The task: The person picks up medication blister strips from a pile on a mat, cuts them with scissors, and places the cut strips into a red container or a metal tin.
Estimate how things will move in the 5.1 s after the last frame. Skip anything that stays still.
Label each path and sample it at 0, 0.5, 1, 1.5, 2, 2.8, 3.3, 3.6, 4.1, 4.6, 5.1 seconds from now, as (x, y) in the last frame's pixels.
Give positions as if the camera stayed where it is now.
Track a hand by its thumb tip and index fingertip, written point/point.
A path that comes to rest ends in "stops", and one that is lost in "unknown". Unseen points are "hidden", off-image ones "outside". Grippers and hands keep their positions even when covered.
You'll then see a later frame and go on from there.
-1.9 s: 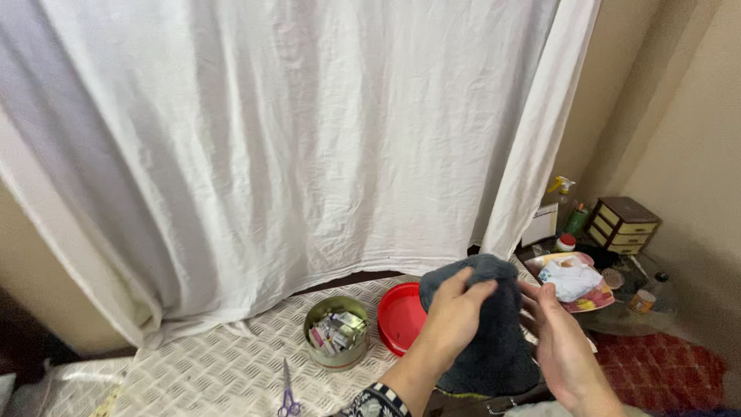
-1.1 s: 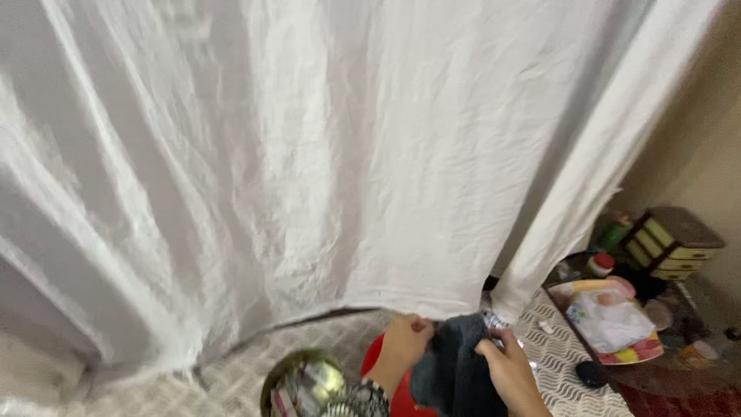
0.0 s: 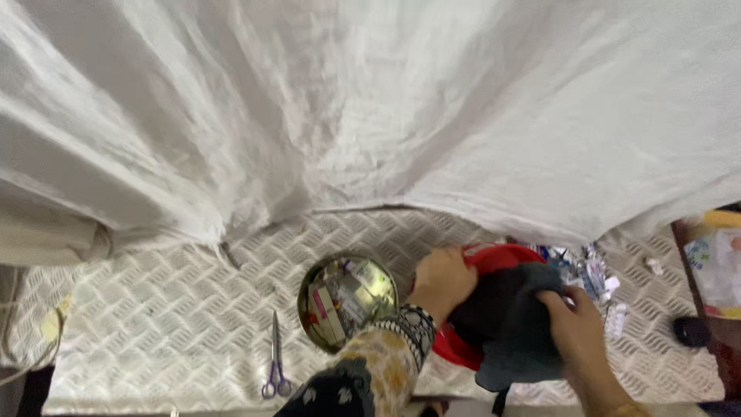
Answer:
dark grey and yellow cleaning cloth: (515, 322) outside outside outside outside outside outside outside outside outside outside
round red plastic container: (486, 301) outside outside outside outside outside outside outside outside outside outside
left hand: (470, 267)/(454, 259) outside/(730, 149) outside unknown
right hand: (545, 293)/(550, 292) outside outside outside outside outside outside outside (729, 291)/outside outside outside

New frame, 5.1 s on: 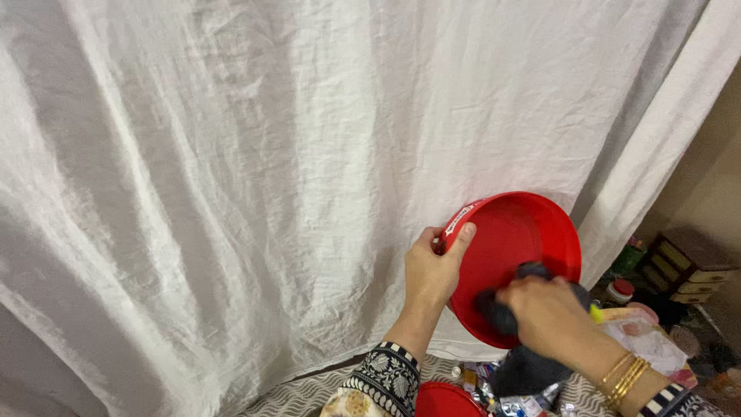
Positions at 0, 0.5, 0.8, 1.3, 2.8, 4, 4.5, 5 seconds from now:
dark grey and yellow cleaning cloth: (523, 342) (547, 323) (532, 319) (516, 327) (521, 347) (540, 329) (506, 340) (526, 357)
round red plastic container: (511, 269) (532, 281) (518, 261) (519, 257) (531, 255) (503, 287) (523, 258) (512, 259)
left hand: (471, 227)/(451, 237) (495, 230)/(471, 241) (488, 219)/(463, 222) (475, 229)/(457, 230) (477, 226)/(465, 236) (460, 253)/(449, 253) (455, 240)/(450, 235) (465, 234)/(449, 232)
right hand: (526, 320)/(499, 298) (524, 265)/(516, 219) (535, 291)/(539, 277) (509, 293)/(510, 256) (522, 317)/(495, 299) (524, 287)/(508, 254) (498, 324)/(473, 306) (522, 333)/(493, 305)

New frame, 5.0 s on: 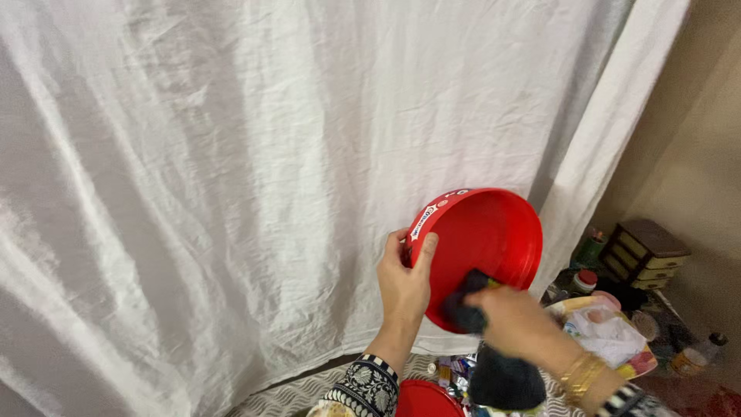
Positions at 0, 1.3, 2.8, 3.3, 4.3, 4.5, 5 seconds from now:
dark grey and yellow cleaning cloth: (498, 353) (485, 324) (477, 392) (469, 371) (472, 277) (494, 263) (602, 281)
round red plastic container: (475, 258) (458, 271) outside (424, 397) stops
left hand: (431, 235)/(418, 233) (424, 252)/(406, 252) outside (450, 401)/(434, 363) (459, 268)/(459, 235) (479, 253)/(478, 215) (565, 297)/(552, 260)
right hand: (494, 329)/(466, 302) (481, 297)/(484, 253) (472, 368)/(464, 329) (461, 344)/(470, 305) (473, 294)/(484, 239) (507, 270)/(513, 233) (625, 282)/(645, 258)

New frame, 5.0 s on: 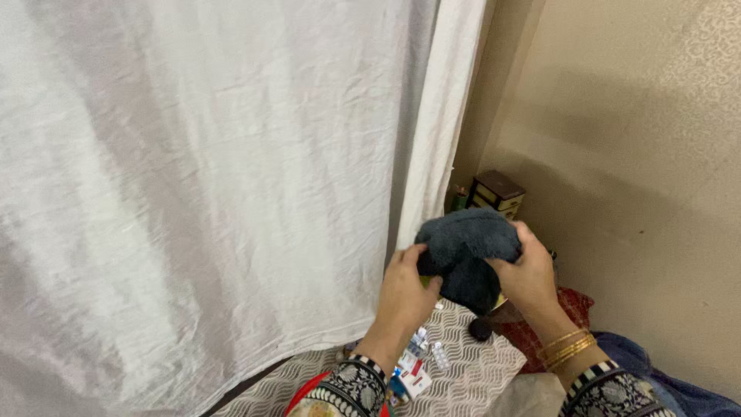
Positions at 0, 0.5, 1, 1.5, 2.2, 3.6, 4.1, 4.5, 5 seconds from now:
dark grey and yellow cleaning cloth: (467, 255) (507, 248) (501, 267) (487, 268) stops
left hand: (437, 279)/(422, 246) (477, 266)/(477, 263) (500, 225)/(501, 224) (459, 233)/(457, 232) (357, 364)/(357, 366) (378, 361)/(377, 354) (268, 391)/(263, 389) outside outside
right hand: (483, 253)/(494, 228) (518, 249)/(534, 242) (502, 239)/(515, 239) (460, 239)/(455, 235) (389, 371)/(388, 359) (392, 348)/(386, 345) (292, 386)/(290, 382) outside outside

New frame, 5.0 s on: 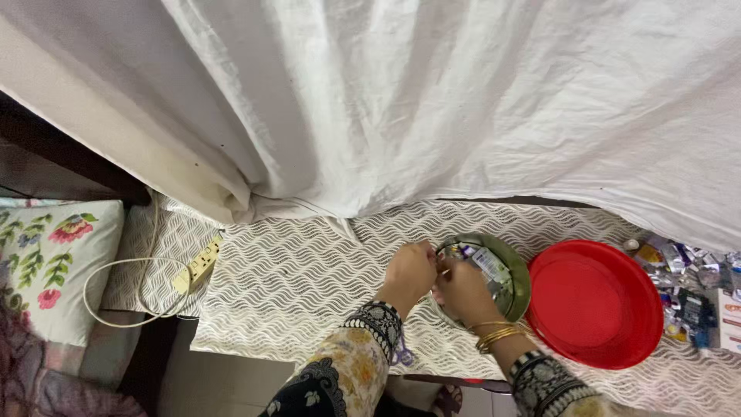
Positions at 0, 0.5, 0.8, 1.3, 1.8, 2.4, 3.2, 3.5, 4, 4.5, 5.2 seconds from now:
purple-handled scissors: (402, 349) (451, 330) (492, 315) (595, 276) outside outside outside outside outside outside outside
white and red medicine box: (731, 322) (731, 322) (731, 322) (731, 322) (731, 322) (731, 322) (731, 322) (731, 322) (731, 322) (731, 322) outside
left hand: (432, 257)/(430, 258) (424, 286)/(426, 286) (437, 265)/(438, 267) (602, 211)/(565, 210) outside outside outside (698, 325)/(682, 321) (723, 350)/(707, 328) outside/(731, 326) (739, 359)/(722, 320)
right hand: (438, 275)/(437, 273) (395, 332)/(407, 325) (392, 319)/(408, 315) (609, 253)/(593, 239) outside outside outside outside outside outside (725, 382)/outside

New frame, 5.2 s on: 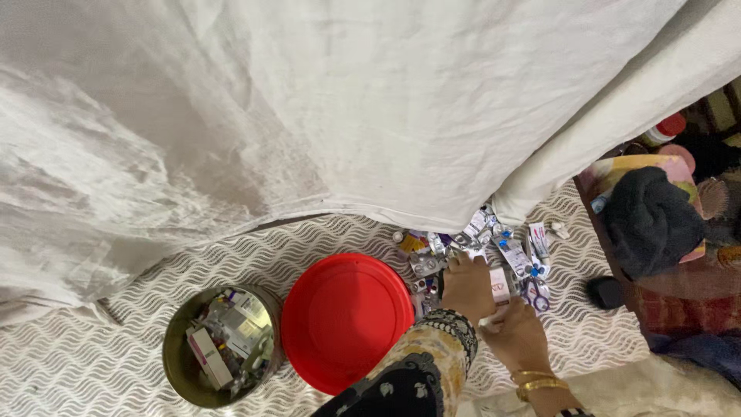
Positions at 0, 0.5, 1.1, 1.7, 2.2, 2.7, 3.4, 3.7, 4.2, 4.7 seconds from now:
white and red medicine box: (497, 292) (414, 290) (368, 313) (372, 309) (375, 307) (375, 302) stops
left hand: (487, 302)/(475, 267) (420, 275)/(407, 247) (367, 305)/(360, 280) (358, 309)/(352, 283) (359, 326)/(356, 294) (366, 329)/(366, 295) (434, 284)/(431, 279) (460, 259)/(460, 254) (462, 256)/(460, 247) (457, 271)/(456, 258)
right hand: (480, 328)/(505, 312) (385, 320)/(436, 282) (352, 355)/(379, 316) (359, 346)/(369, 299) (367, 344)/(376, 299) (377, 337)/(384, 304) (432, 295)/(436, 286) (476, 270)/(479, 267) (491, 262)/(495, 257) (470, 270)/(483, 267)

